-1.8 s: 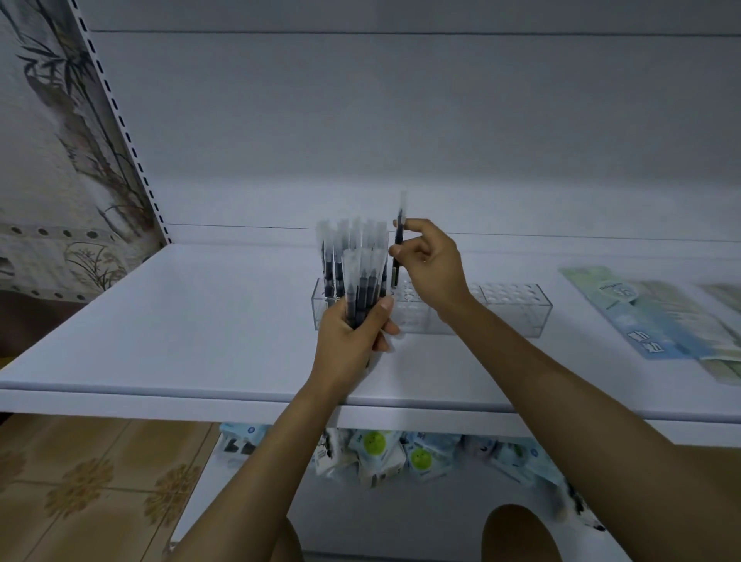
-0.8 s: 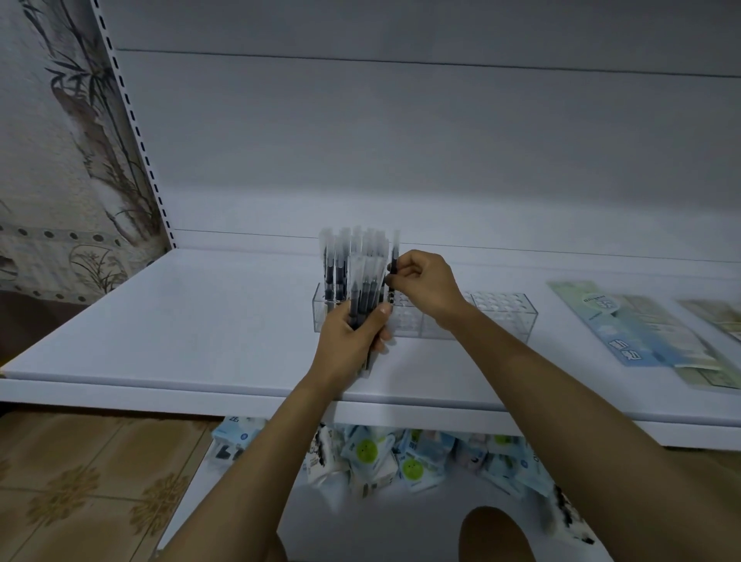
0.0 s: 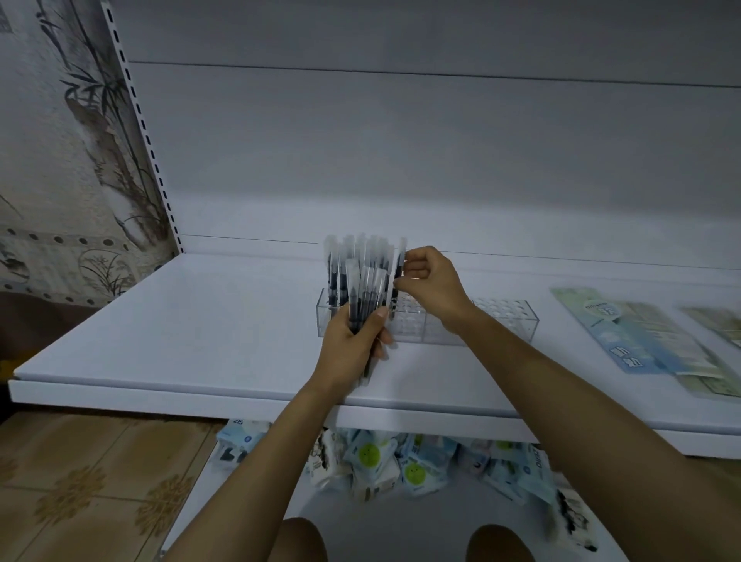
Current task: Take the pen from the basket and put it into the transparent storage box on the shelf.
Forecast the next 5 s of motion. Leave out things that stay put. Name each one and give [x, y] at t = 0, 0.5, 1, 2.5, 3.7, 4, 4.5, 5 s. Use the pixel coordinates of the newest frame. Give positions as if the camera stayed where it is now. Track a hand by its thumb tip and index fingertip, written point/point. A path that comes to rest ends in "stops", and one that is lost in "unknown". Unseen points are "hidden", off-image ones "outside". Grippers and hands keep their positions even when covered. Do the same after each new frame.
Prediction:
bunch of black pens: [365, 315] [368, 316] [368, 318] [349, 316] stops
black pen with clear cap: hidden hidden [394, 327] [428, 289] [397, 281] stops
left hand: [382, 307]/[384, 322] [386, 310]/[395, 323] [390, 318]/[406, 320] [370, 307]/[376, 307] [369, 305]/[371, 315] stops
right hand: [394, 282]/[402, 261] [388, 286]/[397, 291] [400, 306]/[391, 319] [417, 292]/[426, 270] [392, 292]/[401, 263] [392, 289]/[403, 270] [392, 291]/[402, 287] [393, 293]/[404, 288]

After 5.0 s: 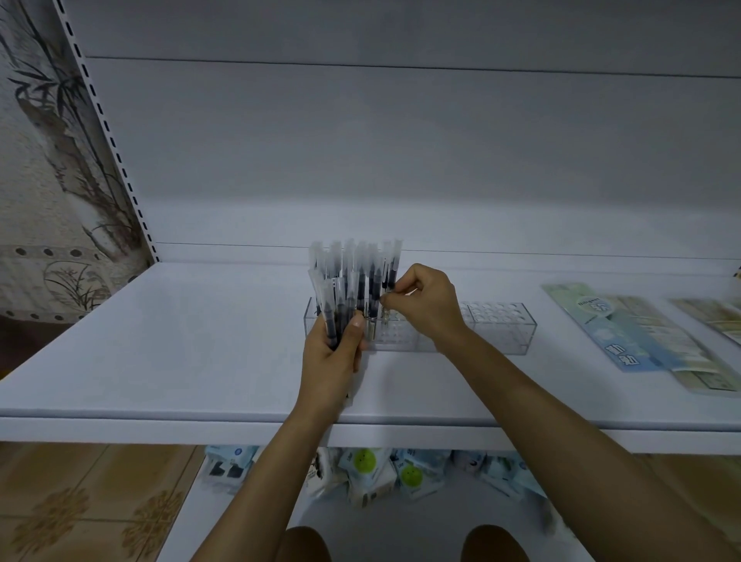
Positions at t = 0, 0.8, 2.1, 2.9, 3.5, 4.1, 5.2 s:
bunch of black pens: [336, 328] [337, 328] [340, 329] [364, 333] [341, 326] [345, 322] [334, 326]
black pen with clear cap: hidden hidden hidden hidden [360, 314] [383, 300] [429, 249]
left hand: [357, 313]/[361, 324] [357, 313]/[361, 325] [358, 314]/[363, 322] [388, 331]/[392, 331] [363, 317]/[367, 300] [368, 318]/[383, 316] [351, 314]/[370, 316]
right hand: [384, 299]/[395, 295] [379, 301]/[392, 293] [383, 308]/[397, 295] [380, 303]/[374, 298] [362, 297]/[354, 285] [390, 289]/[380, 279] [433, 247]/[429, 231]

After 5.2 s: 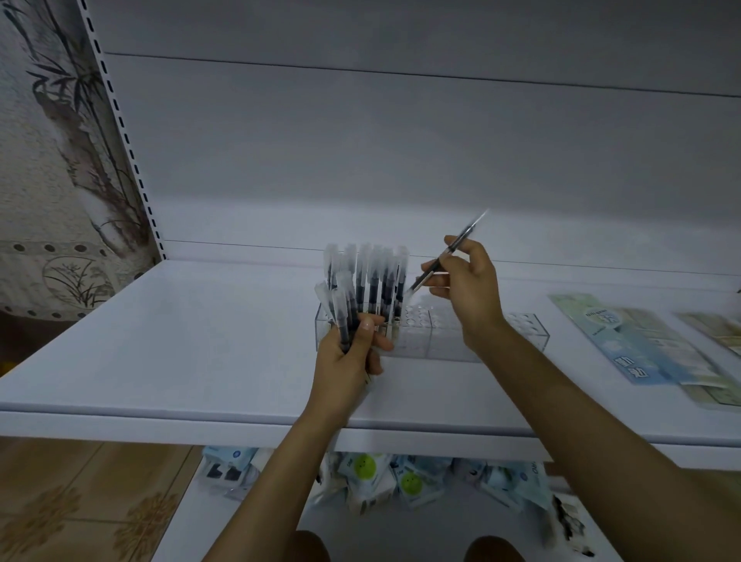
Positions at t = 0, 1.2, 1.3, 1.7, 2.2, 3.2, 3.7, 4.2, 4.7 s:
bunch of black pens: [346, 329] [346, 329] [347, 329] [347, 328] [346, 328] [345, 328] [374, 337] [370, 337] [363, 329]
black pen with clear cap: [445, 255] [407, 292] [408, 292] [402, 298] stops
black pen with clear cap: hidden hidden hidden hidden hidden hidden [390, 329] [408, 316] [451, 274]
left hand: [364, 318]/[383, 320] [366, 318]/[383, 324] [366, 318]/[382, 324] [365, 318]/[383, 324] [366, 318]/[382, 323] [368, 318]/[385, 319] [402, 334]/[419, 347] [399, 334]/[417, 332] [386, 325]/[406, 333]
right hand: [447, 254]/[444, 237] [401, 302]/[410, 290] [399, 302]/[410, 292] [394, 305]/[407, 298] [391, 305]/[405, 297] [404, 289]/[421, 272] [393, 323]/[392, 326] [411, 307]/[419, 309] [457, 266]/[459, 257]

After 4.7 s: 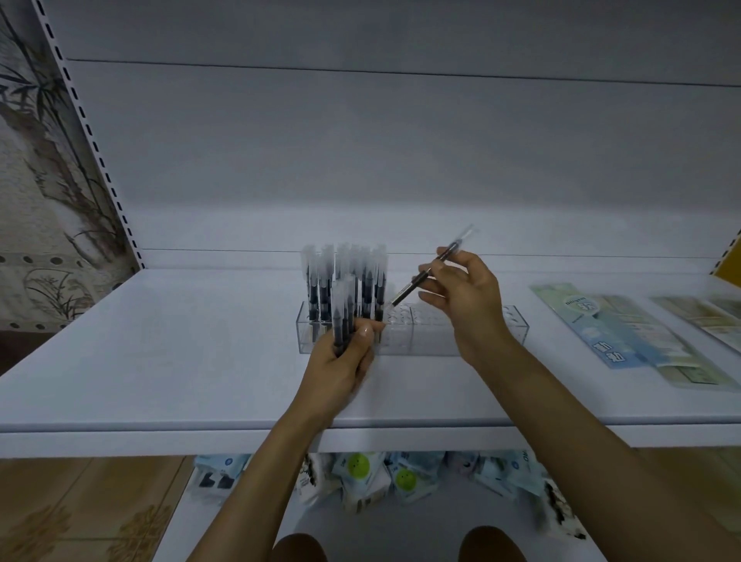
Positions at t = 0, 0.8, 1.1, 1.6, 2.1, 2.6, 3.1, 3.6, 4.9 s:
black pen with clear cap: [428, 270] [395, 277] [395, 281] [389, 295] [391, 295] [393, 295] [392, 293] [392, 293] hidden
black pen with clear cap: hidden hidden hidden hidden hidden hidden hidden [385, 312] [397, 293]
left hand: [366, 323]/[386, 330] [306, 304]/[372, 316] [326, 304]/[367, 317] [349, 314]/[367, 316] [342, 310]/[369, 320] [348, 309]/[350, 337] [364, 320]/[368, 342] [370, 326]/[385, 332] [351, 320]/[355, 328]
right hand: [434, 262]/[436, 252] [396, 273]/[397, 261] [391, 276]/[398, 270] [386, 293]/[391, 283] [384, 293]/[394, 286] [391, 301]/[396, 286] [393, 291]/[395, 287] [390, 299]/[384, 307] [401, 283]/[407, 274]

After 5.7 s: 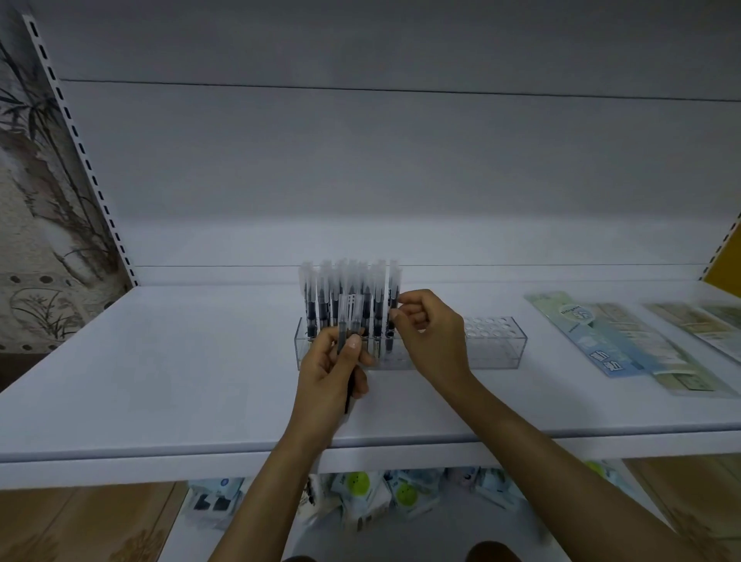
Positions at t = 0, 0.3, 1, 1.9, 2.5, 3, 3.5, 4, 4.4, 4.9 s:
black pen with clear cap: hidden [374, 341] [416, 304] [394, 311] stops
black pen with clear cap: hidden hidden [348, 343] [354, 341] [353, 341] [355, 343] [381, 347] [448, 275] [411, 275] [406, 296]
left hand: [354, 337]/[364, 338] [369, 342]/[381, 344] [349, 332]/[370, 328] [350, 336]/[365, 342] [350, 336]/[365, 340] [351, 337]/[366, 341] [379, 351]/[394, 348] [342, 332]/[337, 323] [330, 358]/[299, 310] [325, 356]/[299, 310]
right hand: [396, 311]/[400, 298] [380, 329]/[381, 323] [418, 293]/[433, 263] [397, 301]/[398, 270] [396, 314]/[404, 288] [401, 313]/[416, 300] [393, 333]/[390, 336] [444, 268]/[461, 253] [410, 267]/[415, 247] [406, 291]/[409, 276]

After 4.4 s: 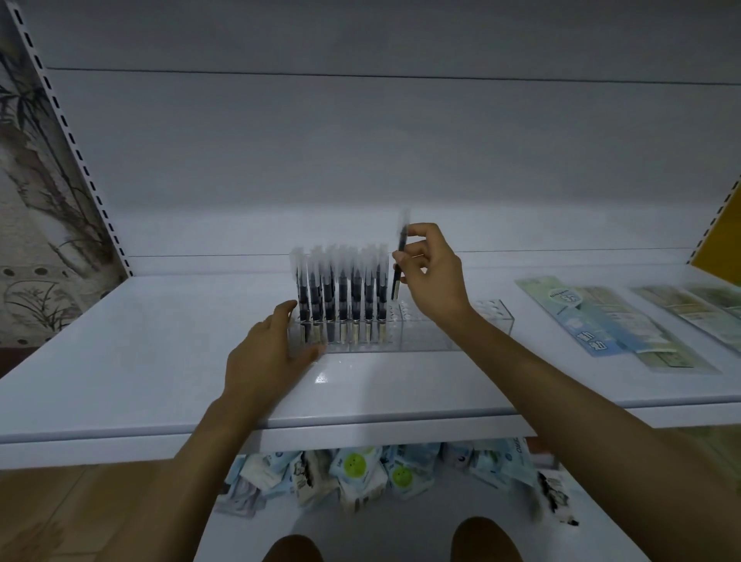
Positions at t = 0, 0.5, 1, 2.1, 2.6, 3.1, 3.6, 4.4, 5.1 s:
black pen with clear cap: [399, 258] [395, 280] [395, 291] [395, 293] [393, 294] [393, 293] [394, 314] hidden hidden
left hand: [323, 341]/[292, 295] [317, 340]/[291, 295] [316, 339]/[288, 294] [305, 341]/[284, 309] [298, 337]/[284, 333] [302, 337]/[283, 341] [331, 485]/[328, 478] outside outside
right hand: [399, 252]/[404, 232] [396, 276]/[399, 261] [393, 285]/[401, 280] [394, 287]/[395, 286] [392, 289]/[395, 287] [391, 294]/[395, 278] [449, 448]/[461, 429] outside outside

